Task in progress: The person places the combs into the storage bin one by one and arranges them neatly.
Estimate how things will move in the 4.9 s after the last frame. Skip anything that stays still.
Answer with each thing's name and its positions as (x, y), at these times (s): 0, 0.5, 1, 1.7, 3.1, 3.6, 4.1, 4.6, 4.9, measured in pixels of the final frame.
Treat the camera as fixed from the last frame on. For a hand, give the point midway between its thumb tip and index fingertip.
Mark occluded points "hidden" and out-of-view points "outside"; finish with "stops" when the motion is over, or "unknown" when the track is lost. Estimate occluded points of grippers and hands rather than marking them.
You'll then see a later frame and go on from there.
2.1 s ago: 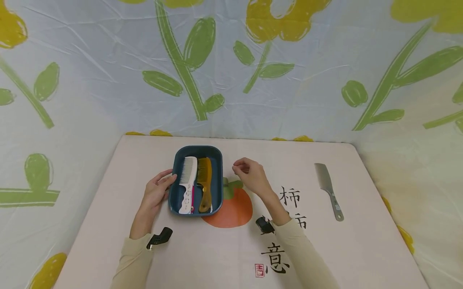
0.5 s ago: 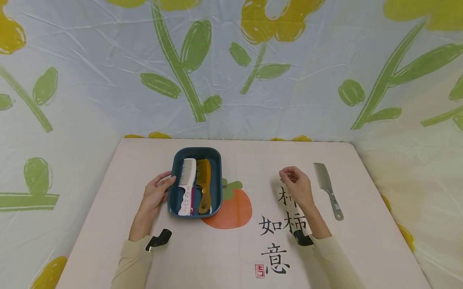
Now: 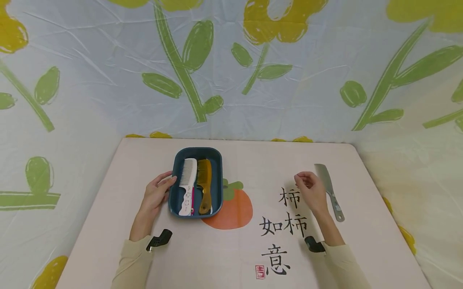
grey comb: (329, 190) (329, 190) (329, 190) (329, 191) (318, 187) (308, 183) (298, 180) (284, 173) (277, 170)
right hand: (304, 177) (319, 182) (336, 188) (343, 199) (329, 196) (318, 192) (309, 189) (295, 183) (288, 181)

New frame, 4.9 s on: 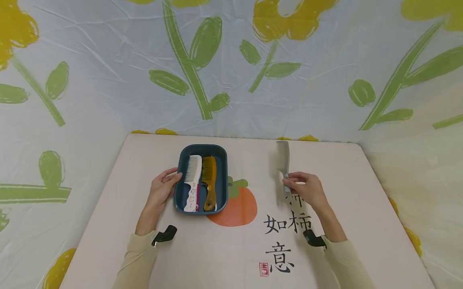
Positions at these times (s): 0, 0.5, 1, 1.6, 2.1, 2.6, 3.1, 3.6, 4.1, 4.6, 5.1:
grey comb: (285, 170) (274, 167) (262, 166) (246, 165) (232, 168) (221, 173) (216, 176) (212, 177) stops
right hand: (294, 179) (283, 176) (271, 175) (255, 174) (242, 177) (231, 180) (225, 181) (220, 181) (217, 188) stops

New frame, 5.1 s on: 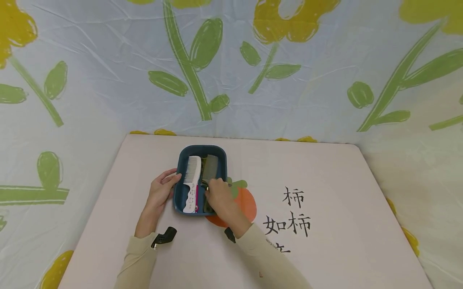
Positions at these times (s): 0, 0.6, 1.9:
right hand: (215, 191) (217, 191) (246, 178)

